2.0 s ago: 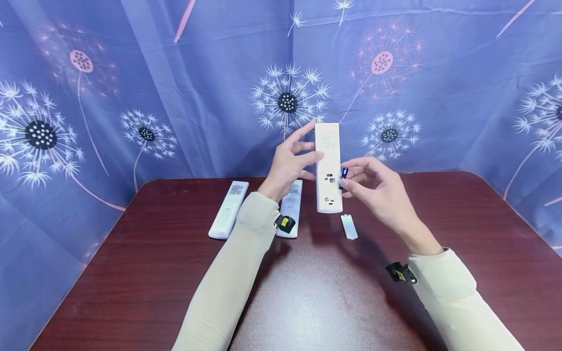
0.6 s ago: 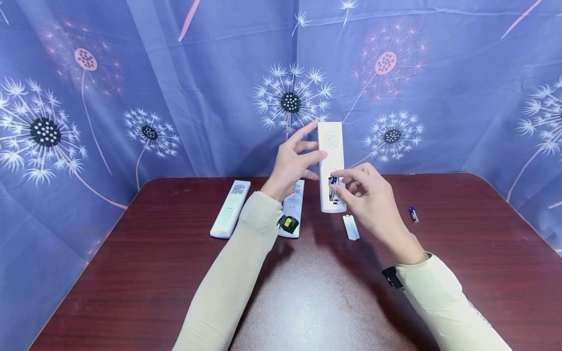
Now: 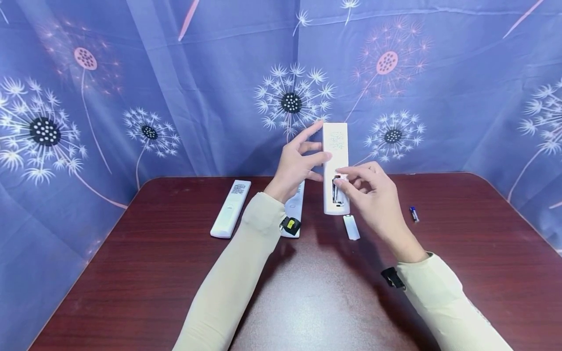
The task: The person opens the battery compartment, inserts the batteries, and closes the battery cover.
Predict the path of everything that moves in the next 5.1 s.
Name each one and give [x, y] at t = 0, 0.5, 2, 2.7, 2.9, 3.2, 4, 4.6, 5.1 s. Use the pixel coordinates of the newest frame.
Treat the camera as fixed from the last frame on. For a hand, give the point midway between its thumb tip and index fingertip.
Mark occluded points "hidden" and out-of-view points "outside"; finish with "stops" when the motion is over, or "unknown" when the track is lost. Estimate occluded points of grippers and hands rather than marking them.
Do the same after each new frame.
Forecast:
right hand: [341, 176] [346, 170] [340, 180] [342, 181] [343, 182] [343, 181] [356, 180] [375, 180] [389, 190]

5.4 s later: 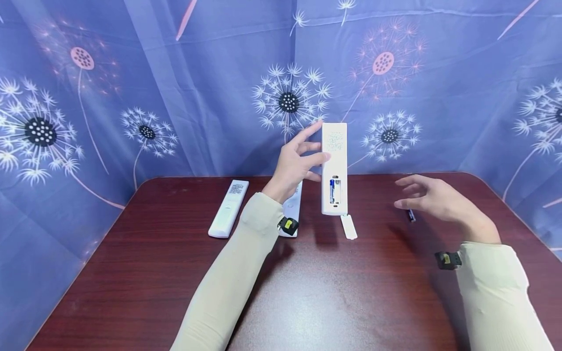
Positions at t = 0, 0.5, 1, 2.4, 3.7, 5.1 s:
blue battery: [411, 215] [410, 212] [410, 213] [416, 206] [392, 188] [351, 182]
right hand: [398, 193] [413, 207] [413, 212] [421, 206] [394, 189] [353, 184]

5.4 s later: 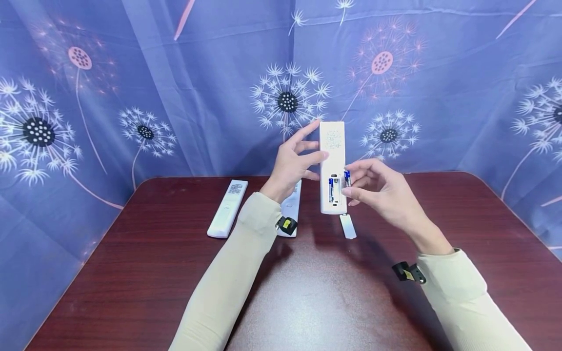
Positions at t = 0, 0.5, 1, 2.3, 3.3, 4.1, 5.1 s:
white remote control: [333, 168] [332, 168] [327, 166] [324, 164] [331, 165] [332, 165] [323, 163]
blue battery: [331, 190] [330, 189] [327, 188] [324, 184] [330, 184] [331, 185] [320, 184]
blue battery: [348, 180] [345, 182] [336, 188] [334, 193] [335, 185] [337, 185] [326, 184]
left hand: [327, 137] [326, 137] [322, 135] [315, 134] [321, 133] [324, 133] [315, 133]
right hand: [349, 182] [346, 179] [337, 190] [334, 200] [341, 175] [341, 174] [347, 175]

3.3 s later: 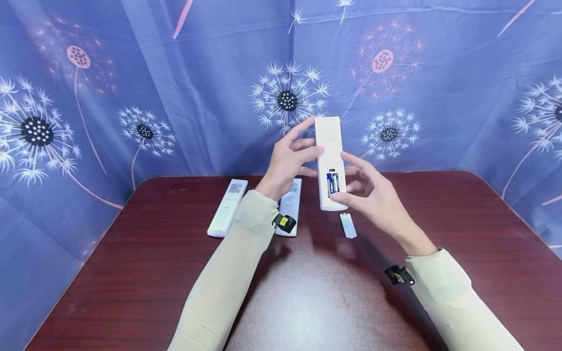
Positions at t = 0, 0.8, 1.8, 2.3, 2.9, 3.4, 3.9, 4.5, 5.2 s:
white remote control: [331, 164] [333, 164] [323, 162] [319, 161] [320, 162] [319, 160] [319, 160] [321, 162] [324, 162]
blue battery: [330, 183] [332, 184] [320, 184] stops
blue battery: [335, 184] [337, 184] [327, 184] stops
white battery cover: [348, 225] [348, 225] [348, 225] [348, 225] [348, 226] [347, 223] [348, 203] [352, 186] [340, 181]
right hand: [341, 175] [342, 174] [347, 174] [348, 215] [348, 225] [347, 218] [348, 198] [354, 179] [344, 172]

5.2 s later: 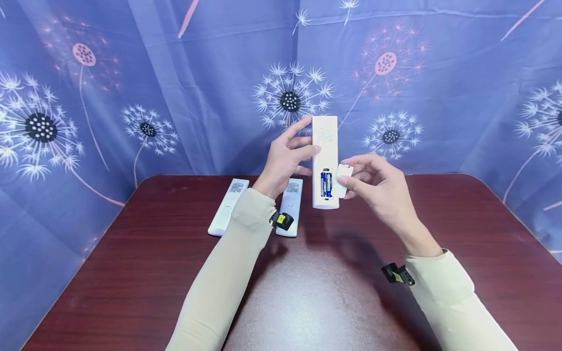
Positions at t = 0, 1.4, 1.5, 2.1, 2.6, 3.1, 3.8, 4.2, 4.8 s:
white remote control: [326, 163] [329, 164] [329, 164] [329, 164] [335, 166] stops
white battery cover: [342, 181] [332, 187] stops
left hand: [319, 132] [323, 132] [323, 133] [323, 133] [329, 135] [332, 136] [334, 137] [332, 136] [328, 137]
right hand: [345, 174] [332, 179] [331, 179] [334, 174] [348, 160] [345, 166] stops

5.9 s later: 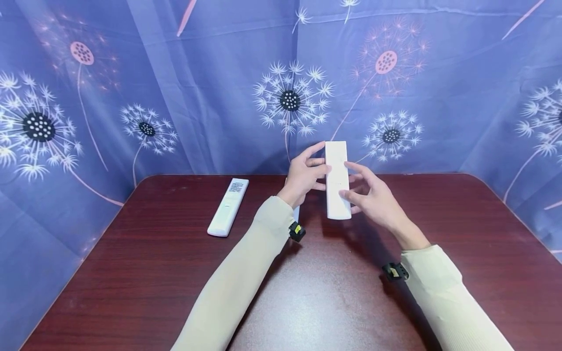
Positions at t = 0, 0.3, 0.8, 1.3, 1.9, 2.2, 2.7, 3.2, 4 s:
white remote control: [337, 180] [337, 186] [339, 191] [338, 198] [339, 203] [339, 206] stops
white battery cover: [338, 198] [338, 202] [340, 208] [340, 214] [340, 217] [340, 219] stops
left hand: [332, 155] [332, 161] [333, 169] [333, 176] [332, 183] [332, 186] [332, 188] [336, 190] [338, 193]
right hand: [346, 177] [346, 182] [347, 188] [346, 193] [346, 198] [347, 201] [347, 201] stops

